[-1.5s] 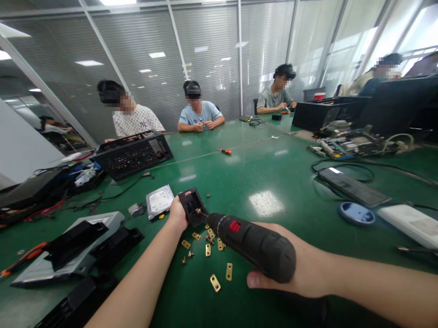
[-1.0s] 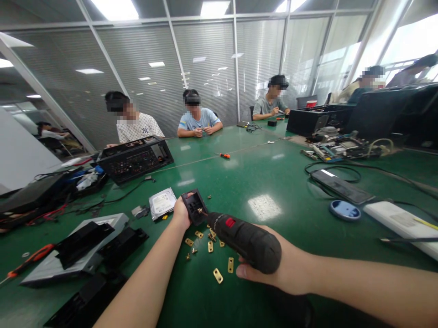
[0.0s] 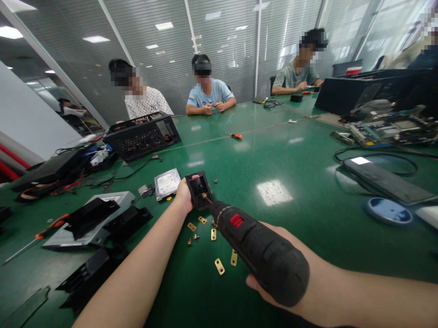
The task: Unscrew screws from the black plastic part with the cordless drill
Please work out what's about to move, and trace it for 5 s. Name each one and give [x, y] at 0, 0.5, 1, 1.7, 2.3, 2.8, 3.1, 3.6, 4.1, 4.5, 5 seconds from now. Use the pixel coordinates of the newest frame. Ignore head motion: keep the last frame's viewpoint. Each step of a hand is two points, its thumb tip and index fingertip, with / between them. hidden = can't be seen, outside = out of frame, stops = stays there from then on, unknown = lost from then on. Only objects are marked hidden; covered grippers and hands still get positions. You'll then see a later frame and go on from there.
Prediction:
right hand: [246, 286]/[231, 251] [247, 284]/[236, 254] [241, 286]/[239, 259] [244, 292]/[241, 269] [244, 287]/[241, 267] [246, 282]/[239, 255] [239, 287]/[236, 265] [243, 287]/[238, 266] [246, 285]/[237, 259] [244, 288]/[242, 266] [247, 283]/[242, 261]

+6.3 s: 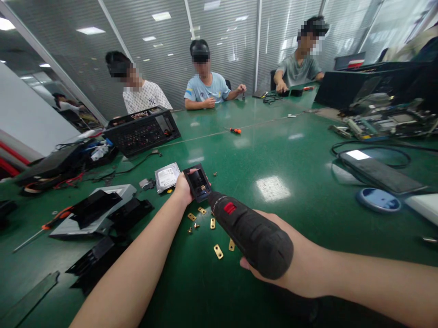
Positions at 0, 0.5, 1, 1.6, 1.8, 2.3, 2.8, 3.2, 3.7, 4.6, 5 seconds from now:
right hand: [241, 261]/[239, 242] [241, 268]/[238, 245] [242, 271]/[240, 247] [241, 269]/[233, 238] [239, 270]/[232, 239] [239, 265]/[236, 239] [240, 269]/[235, 240] [241, 266]/[238, 242] [241, 272]/[236, 243] stops

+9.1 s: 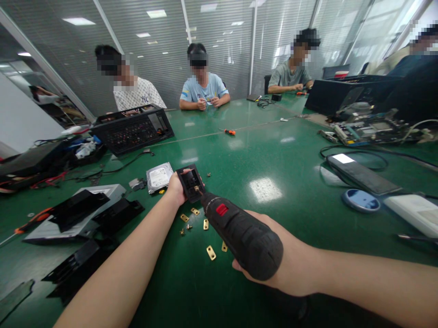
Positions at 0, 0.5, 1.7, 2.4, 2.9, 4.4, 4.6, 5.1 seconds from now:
right hand: [239, 271]/[235, 249] [239, 270]/[233, 247] [236, 274]/[232, 248] [231, 273]/[231, 247] [234, 274]/[232, 247] [234, 274]/[232, 247] [237, 271]/[233, 248] [237, 264]/[241, 259]

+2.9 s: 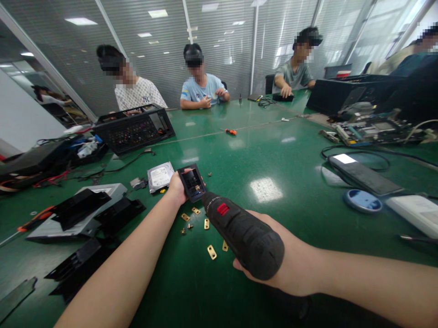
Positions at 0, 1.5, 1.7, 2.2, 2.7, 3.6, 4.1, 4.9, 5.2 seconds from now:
right hand: [235, 273]/[233, 246] [236, 273]/[233, 246] [238, 270]/[234, 247] [238, 264]/[242, 258] [233, 273]/[228, 252] [230, 271]/[226, 251] [231, 270]/[228, 251] [231, 274]/[230, 252] [234, 272]/[233, 255]

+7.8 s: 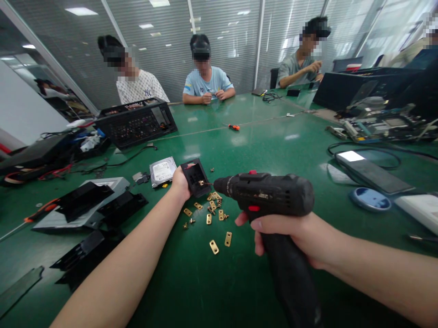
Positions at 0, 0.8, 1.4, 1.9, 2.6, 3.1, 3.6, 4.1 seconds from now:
black cordless drill: [270, 200] [260, 219] [261, 220] [261, 221] [261, 219] stops
right hand: [250, 231]/[234, 202] [255, 250]/[248, 235] [249, 245]/[246, 241] [251, 245]/[247, 242] [250, 245]/[250, 242] [250, 245]/[249, 239] [250, 245]/[247, 242] [248, 244]/[241, 239]

